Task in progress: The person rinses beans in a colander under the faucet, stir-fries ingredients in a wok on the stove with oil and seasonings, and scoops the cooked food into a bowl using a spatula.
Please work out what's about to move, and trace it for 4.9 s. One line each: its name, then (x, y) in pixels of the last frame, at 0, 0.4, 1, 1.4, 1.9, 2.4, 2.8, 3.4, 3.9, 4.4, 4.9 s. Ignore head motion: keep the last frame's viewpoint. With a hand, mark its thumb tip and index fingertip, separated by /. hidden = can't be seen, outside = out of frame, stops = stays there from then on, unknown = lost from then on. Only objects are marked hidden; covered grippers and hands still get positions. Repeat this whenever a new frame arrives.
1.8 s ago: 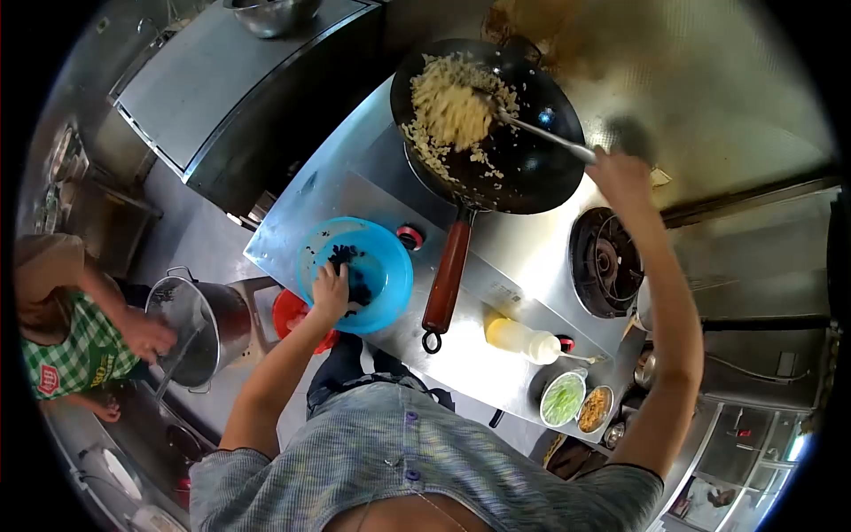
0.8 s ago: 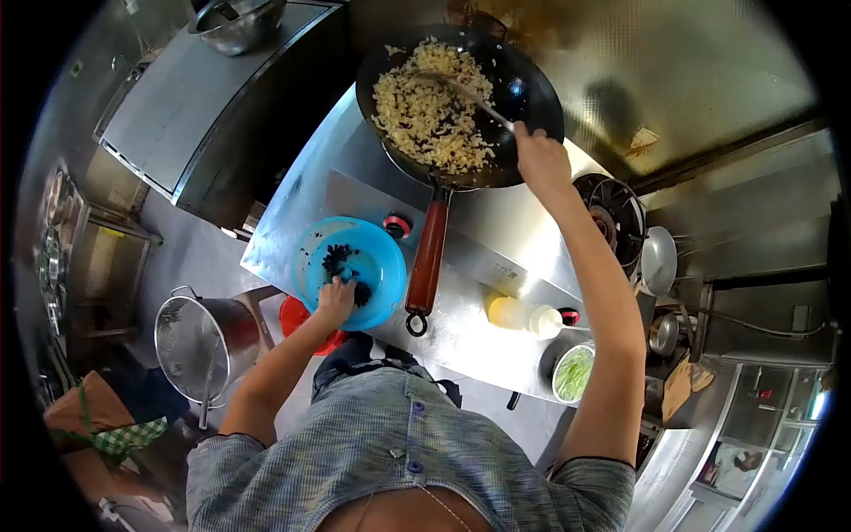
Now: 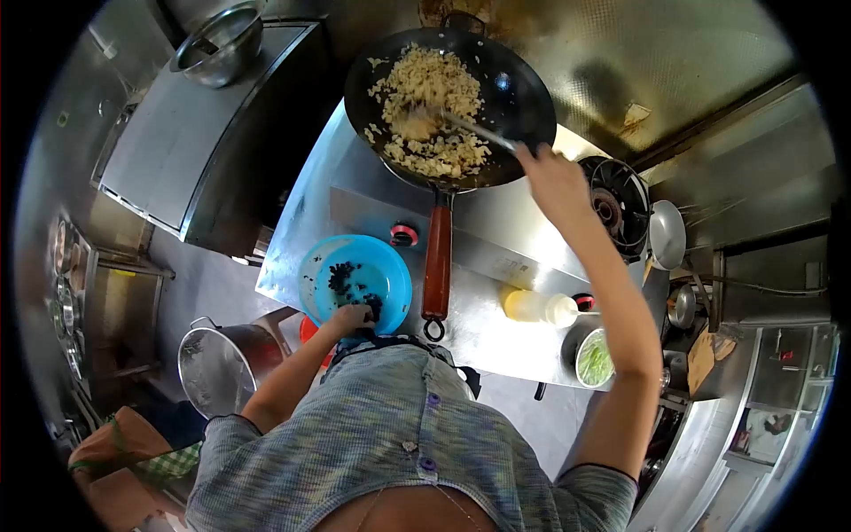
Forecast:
long metal spatula: (472, 129) (496, 138) (517, 159) (532, 176) stops
left hand: (374, 326)/(369, 318) (376, 322)/(370, 317) (351, 209)/(347, 224) (456, 42)/(450, 29) (468, 36)/(473, 15) (714, 406)/(716, 398) (647, 451)/(643, 451) (625, 491)/(620, 491) (619, 514)/(615, 513) stops
right hand: (545, 168)/(532, 147) (578, 182)/(567, 161) (570, 216)/(569, 184) (668, 346)/(684, 325) (633, 503)/(647, 498) outside outside outside outside stops

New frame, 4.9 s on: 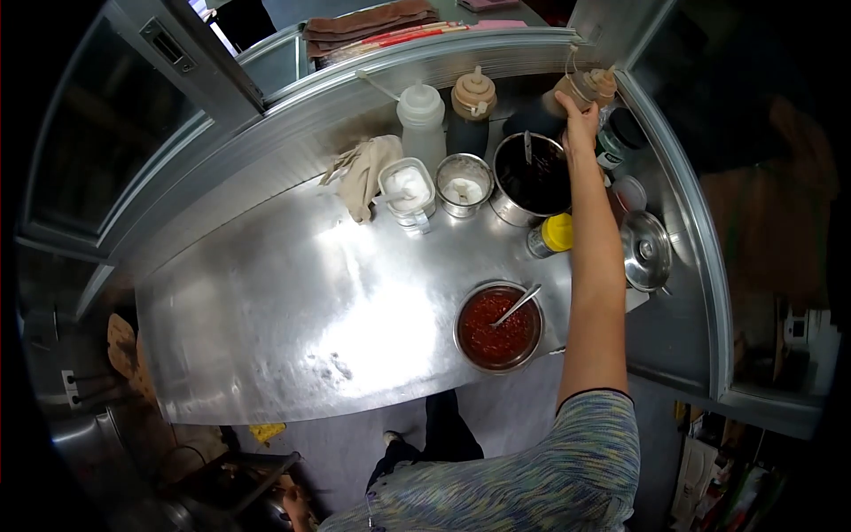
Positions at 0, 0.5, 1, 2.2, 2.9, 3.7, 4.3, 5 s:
dark sauce squeeze bottle with tan cap: (469, 114) (469, 114) (469, 108) hidden hidden hidden hidden outside
left hand: (296, 485)/(299, 488) (295, 477)/(297, 477) (310, 488)/(315, 488) outside outside outside outside unknown
right hand: (559, 94)/(578, 87) (545, 88)/(571, 82) (451, 121)/(483, 95) unknown

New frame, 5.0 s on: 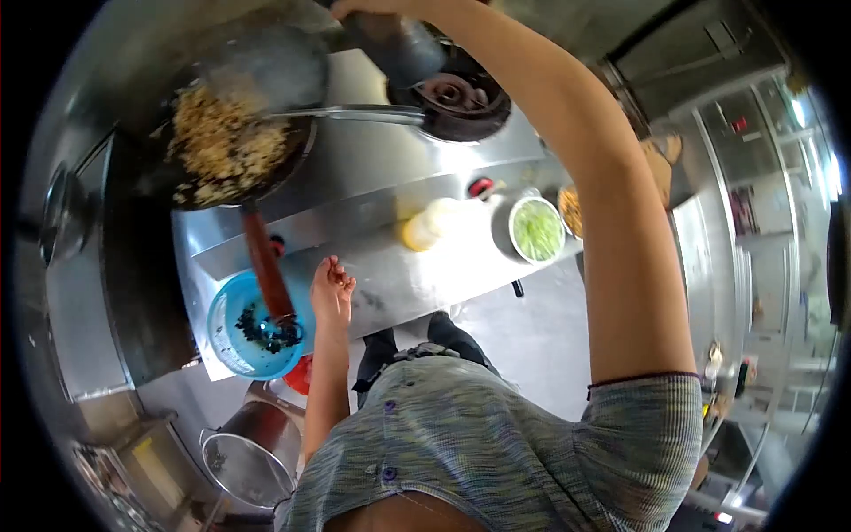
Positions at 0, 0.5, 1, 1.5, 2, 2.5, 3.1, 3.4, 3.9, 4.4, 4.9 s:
dark sauce squeeze bottle with tan cap: (561, 76) (636, 129) (603, 160) stops
small steel bowl: (572, 210) (572, 210) (577, 211) (620, 247) (160, 316) (148, 111) (160, 69) (161, 56) (159, 34) (154, 43) (149, 50)
metal spoon: hidden (593, 220) (573, 220) (606, 251) (150, 367) (154, 81) (165, 60) hidden hidden hidden (158, 82)

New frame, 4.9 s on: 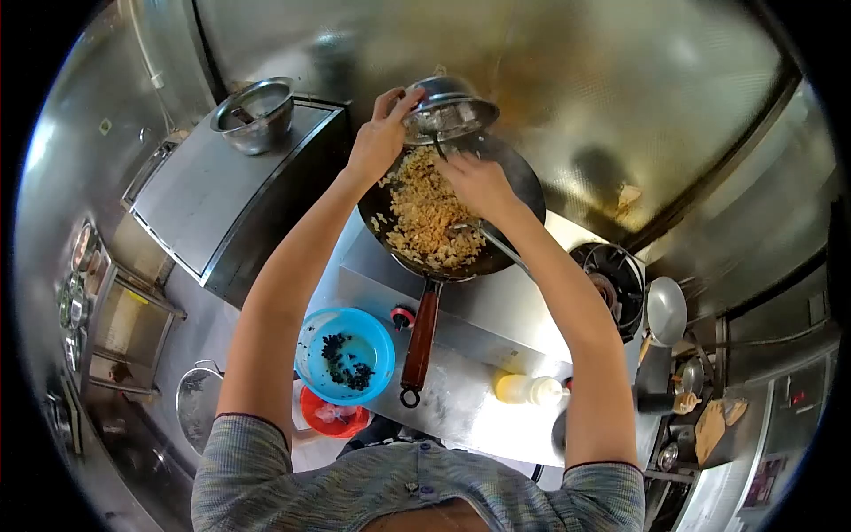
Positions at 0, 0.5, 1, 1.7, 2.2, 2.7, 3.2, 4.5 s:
long metal spatula: (499, 242) (499, 242) (537, 226) (504, 205) (491, 197) (505, 209) (495, 190) (450, 145)
small steel bowl: (447, 112) (421, 140) (296, 244) (429, 399) (423, 388) stops
metal spoon: (437, 144) (437, 144) (299, 267) (426, 412) (414, 377) stops
left hand: (399, 127)/(416, 91) (396, 157)/(394, 148) (270, 285)/(274, 281) (401, 409)/(398, 387) (392, 411)/(392, 409) (323, 463)/(330, 465) (326, 458)/(332, 459) (327, 452)/(333, 453)
right hand: (455, 172)/(440, 156) (452, 146)/(460, 130) (596, 262)/(591, 245) (537, 205)/(561, 198) (536, 225)/(538, 209) (535, 225)/(549, 222) (551, 205)/(557, 196) (510, 146)/(492, 138)

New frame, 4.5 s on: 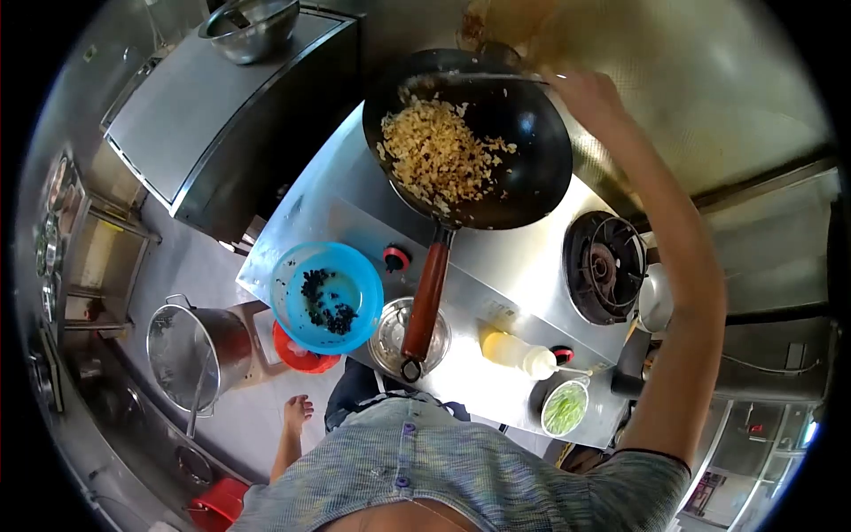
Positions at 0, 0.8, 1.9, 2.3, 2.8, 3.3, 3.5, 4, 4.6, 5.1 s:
long metal spatula: (485, 77) (498, 175) (519, 162) (533, 153) (534, 198) (532, 157) (518, 134) (510, 121) (519, 175) (506, 160)
right hand: (563, 97)/(543, 81) (566, 222)/(564, 200) (584, 202)/(588, 182) (574, 175)/(586, 175) (581, 212)/(597, 216) (573, 179)/(586, 183) (563, 166)/(576, 161) (572, 132)/(578, 120) (623, 215)/(587, 193) (544, 198)/(538, 171)

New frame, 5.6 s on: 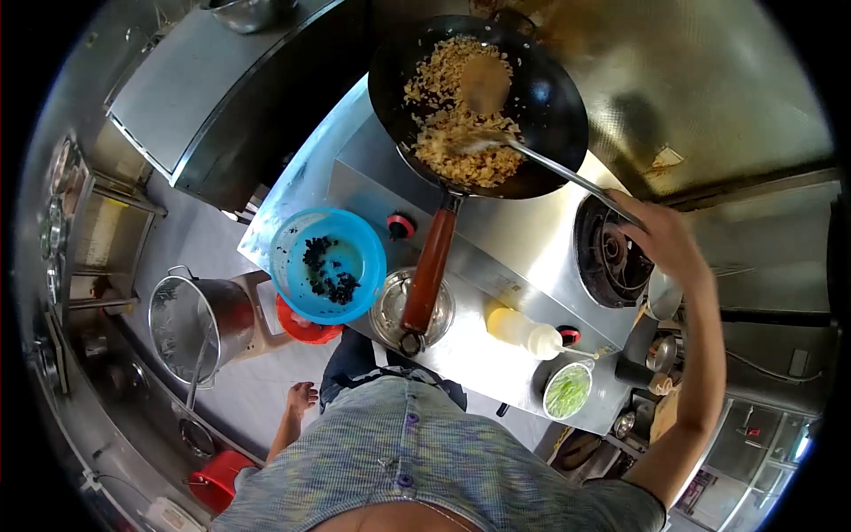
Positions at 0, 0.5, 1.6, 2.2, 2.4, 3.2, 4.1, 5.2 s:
long metal spatula: (548, 162) (516, 117) (516, 161) (566, 127) (578, 147) (515, 84) (531, 164) (572, 104)
blue plastic bowl of black beans: (328, 266) (328, 266) (328, 266) (328, 266) (328, 266) (328, 266) (328, 266) (308, 265)
left hand: (307, 383)/(312, 384) (286, 353)/(292, 355) (292, 359)/(298, 360) (293, 355)/(298, 356) (294, 355)/(299, 355) (290, 354)/(296, 354) (280, 316)/(293, 317) (260, 281)/(261, 286)
right hand: (621, 232)/(614, 194) (546, 167)/(547, 146) (585, 204)/(591, 192) (641, 144)/(646, 140) (634, 151)/(641, 141) (579, 109)/(581, 103) (600, 167)/(612, 169) (621, 119)/(630, 113)

